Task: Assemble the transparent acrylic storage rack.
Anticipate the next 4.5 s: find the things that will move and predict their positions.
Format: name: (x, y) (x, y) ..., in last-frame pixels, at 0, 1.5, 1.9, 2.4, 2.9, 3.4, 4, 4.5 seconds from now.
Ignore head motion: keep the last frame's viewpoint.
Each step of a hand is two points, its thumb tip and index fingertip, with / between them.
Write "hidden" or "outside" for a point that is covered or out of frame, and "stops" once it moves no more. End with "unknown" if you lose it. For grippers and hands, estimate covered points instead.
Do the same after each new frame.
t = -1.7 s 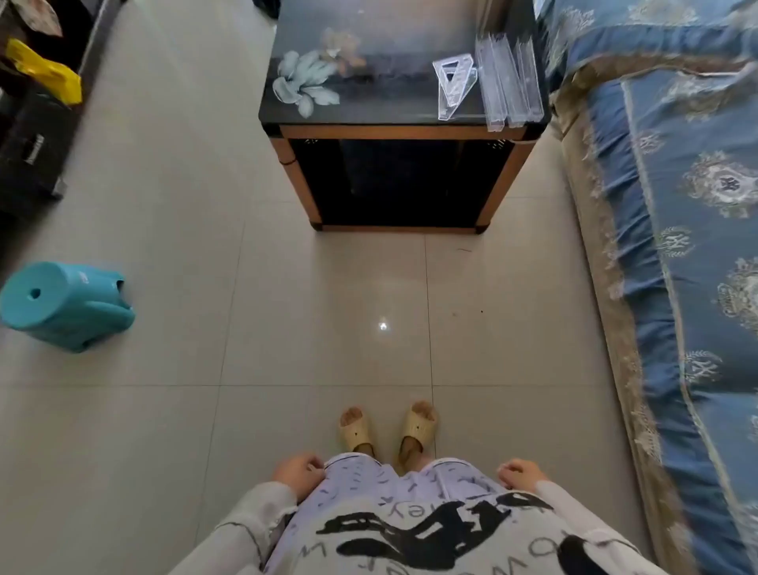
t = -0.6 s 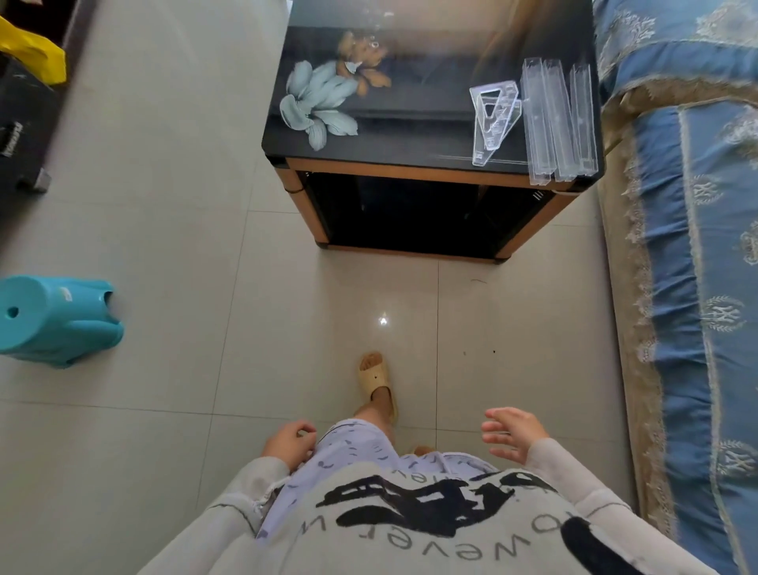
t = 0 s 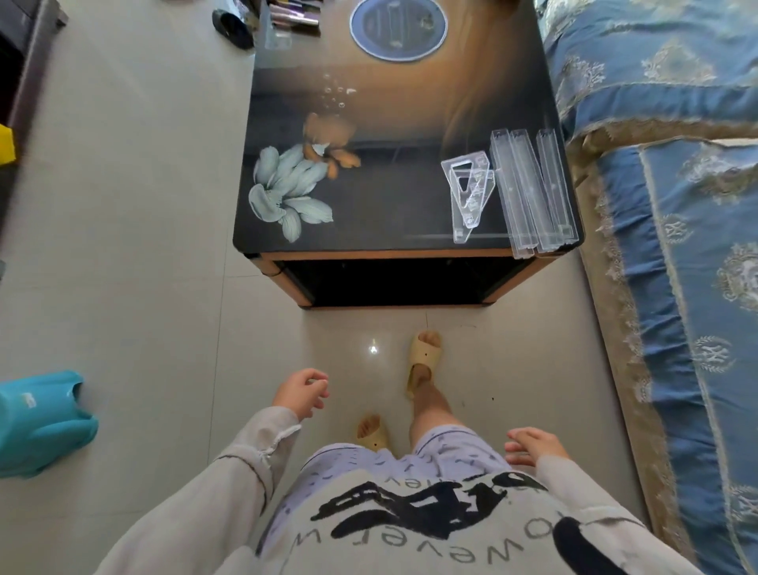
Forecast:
clear acrylic triangular side panel: (468, 184) (468, 184) (464, 173) (442, 158) (352, 169) (350, 160) (353, 155) (353, 154)
clear acrylic shelf strip: (512, 193) (512, 193) (512, 193) (506, 168) (435, 208) (436, 214) (433, 213) (430, 217)
left hand: (320, 385)/(329, 380) (481, 184)/(462, 174) (481, 190)/(463, 182) (450, 170)/(441, 178) (362, 180)/(360, 176) (359, 185)/(352, 176) (358, 186)/(351, 176) (353, 190)/(348, 177)
right hand: (511, 437)/(509, 439) (506, 179)/(509, 175) (504, 179)/(506, 185) (502, 167)/(501, 170) (426, 202)/(423, 182) (409, 209)/(409, 194) (405, 209)/(403, 195) (402, 209)/(400, 194)

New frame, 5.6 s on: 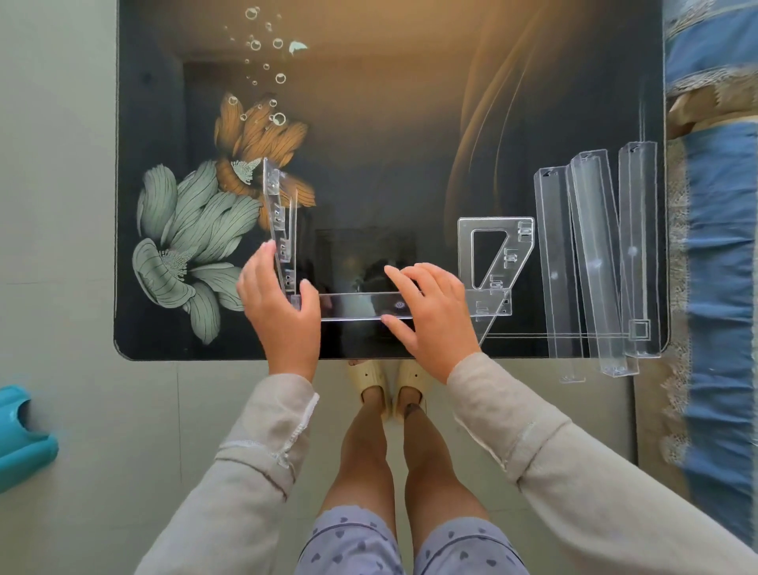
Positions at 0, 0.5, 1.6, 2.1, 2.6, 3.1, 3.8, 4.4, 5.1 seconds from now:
clear acrylic triangular side panel: (282, 231) (306, 232) stops
clear acrylic triangular side panel: (493, 267) (493, 267) (484, 253) (507, 241) (497, 240) (491, 240) (497, 236) stops
clear acrylic shelf strip: (400, 305) (393, 305) (377, 304) (373, 309) (370, 309) (371, 319) (373, 314) (375, 314) (380, 310)
clear acrylic shelf strip: (560, 273) (560, 273) (560, 273) (560, 273) (560, 273) (560, 273) (564, 261) (532, 274) (398, 300)
left hand: (302, 281)/(272, 242) (456, 322)/(462, 264) (464, 314)/(461, 282) (461, 324)/(465, 293) (455, 321)/(459, 298) (456, 327)/(458, 302) (463, 323)/(466, 298) (443, 323)/(463, 292) (286, 307)/(247, 258)
right hand: (386, 314)/(392, 270) (514, 313)/(516, 299) (494, 290)/(490, 279) (502, 272)/(503, 275) (490, 271)/(495, 280) (487, 272)/(492, 285) (544, 271)/(547, 256) (513, 274)/(537, 257) (376, 302)/(370, 262)

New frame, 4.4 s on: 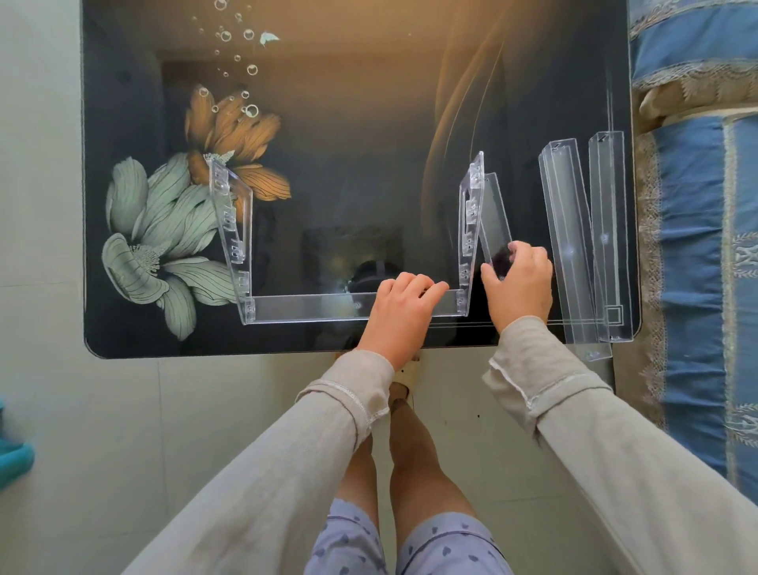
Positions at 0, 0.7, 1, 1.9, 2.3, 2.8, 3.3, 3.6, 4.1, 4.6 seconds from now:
clear acrylic triangular side panel: (470, 231) (470, 231) (470, 231) (470, 231) (470, 231) (472, 224) (473, 226) (473, 226) (490, 223) (490, 223)
clear acrylic shelf strip: (505, 261) (369, 287) (346, 272) (349, 276) (346, 275) (359, 274) (361, 275) (360, 275) (368, 275) (368, 275)
left hand: (420, 313)/(439, 282) (259, 300)/(218, 251) (255, 303)/(237, 253) (240, 270)/(236, 252) (264, 275)/(232, 247) (452, 281)/(453, 239) (453, 278)/(455, 247) (451, 282)/(452, 256) (462, 283)/(465, 256) (462, 282)/(457, 244)
right hand: (487, 262)/(511, 246) (350, 292)/(344, 252) (329, 282)/(320, 245) (330, 285)/(321, 250) (370, 293)/(361, 250) (459, 283)/(468, 258) (467, 278)/(462, 277) (466, 278)/(462, 278) (559, 257)/(595, 233) (565, 242)/(586, 233)

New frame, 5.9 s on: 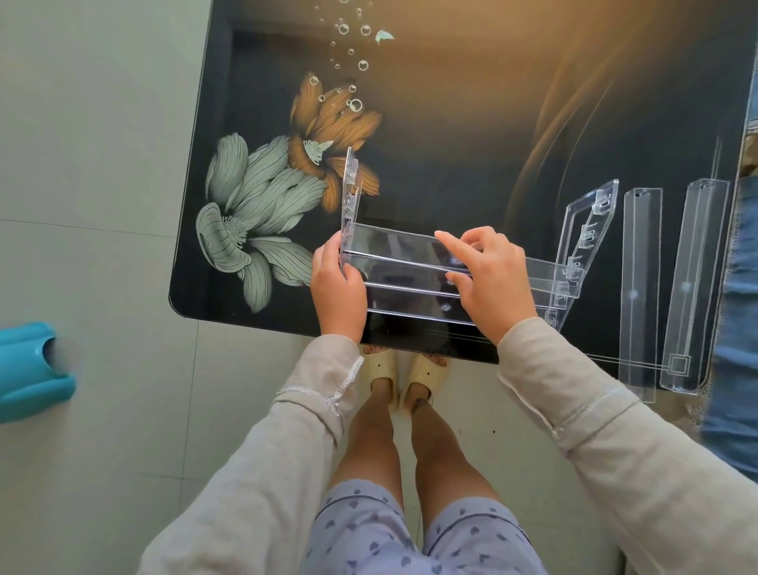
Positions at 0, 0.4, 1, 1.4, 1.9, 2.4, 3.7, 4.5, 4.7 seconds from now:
clear acrylic triangular side panel: (349, 213) (348, 213) (352, 216) (351, 211) (346, 213) (350, 235) stops
clear acrylic shelf strip: (641, 292) (641, 292) (641, 292) (641, 292) (641, 292) (641, 292) (641, 292) (633, 282) (613, 286)
left hand: (343, 263)/(341, 231) (343, 260)/(340, 234) (343, 260)/(339, 232) (346, 248)/(348, 232) (347, 234)/(346, 230) (533, 279)/(529, 247) (560, 287)/(562, 261) (453, 282)/(453, 252) (458, 278)/(456, 249)
right hand: (451, 271)/(443, 232) (451, 259)/(439, 219) (453, 262)/(441, 222) (456, 265)/(441, 222) (454, 267)/(449, 216) (567, 302)/(589, 275) (572, 292)/(559, 285) (615, 280)/(655, 252) (595, 286)/(624, 268)

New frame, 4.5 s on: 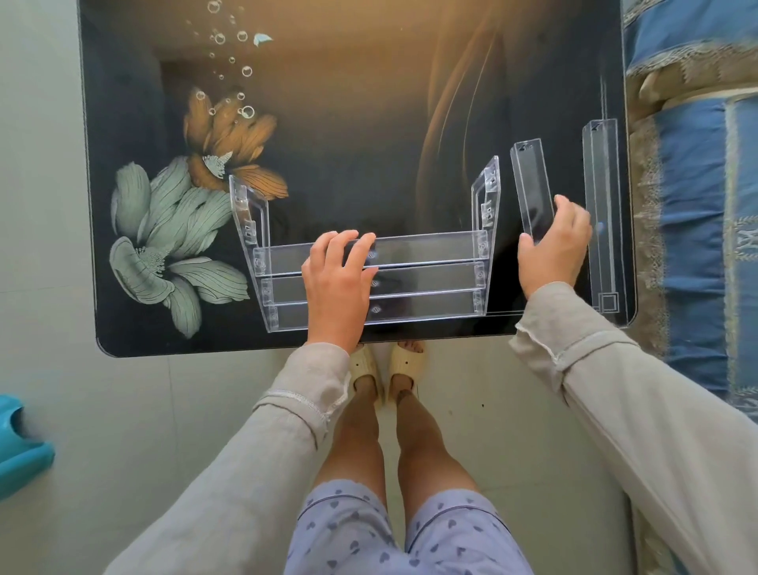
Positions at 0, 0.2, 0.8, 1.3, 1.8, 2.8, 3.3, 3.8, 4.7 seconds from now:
clear acrylic triangular side panel: (253, 245) (253, 245) (253, 245) (252, 237) (247, 232) (256, 250) stops
clear acrylic triangular side panel: (484, 231) (484, 231) (484, 231) (484, 231) (484, 231) (486, 225) (486, 221) stops
clear acrylic shelf strip: (541, 231) (525, 239) (387, 230) (367, 223) stops
clear acrylic shelf strip: (605, 223) (605, 223) (605, 223) (605, 223) (605, 223) (605, 223) (605, 223) (605, 223) (534, 229)
left hand: (369, 267)/(365, 237) (372, 262)/(366, 233) (263, 263)/(232, 233) (254, 257)/(243, 212) (251, 235)/(250, 212) (471, 223)/(461, 181) (469, 225)/(466, 191) (473, 237)/(476, 184) (398, 272)/(389, 227)
right hand: (528, 233)/(559, 198) (511, 243)/(536, 220) (366, 239)/(338, 188) (350, 232)/(313, 193) (348, 233)/(312, 194) (489, 229)/(482, 215) (485, 229)/(483, 219) (495, 246)/(492, 236) (528, 249)/(550, 210)

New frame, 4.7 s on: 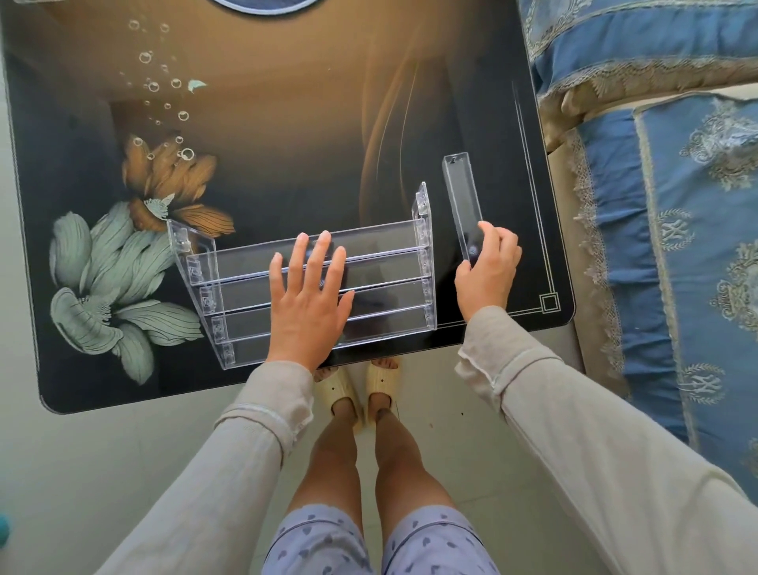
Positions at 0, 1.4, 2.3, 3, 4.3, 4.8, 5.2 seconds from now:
clear acrylic triangular side panel: (200, 288) (198, 276) hidden hidden (216, 267) (212, 276) (212, 276)
clear acrylic shelf strip: (473, 241) (310, 221) (313, 218) (329, 203) (319, 208) stops
left hand: (347, 295)/(333, 253) (199, 265)/(175, 214) (205, 251)/(192, 215) (202, 244)/(203, 210) (189, 223)/(206, 215) (360, 198)/(350, 168) (429, 202)/(426, 168)
right hand: (468, 261)/(483, 223) (300, 230)/(261, 192) (302, 229)/(265, 190) (316, 217)/(274, 182) (310, 218)/(271, 181) (440, 226)/(457, 193) (437, 209)/(432, 206)

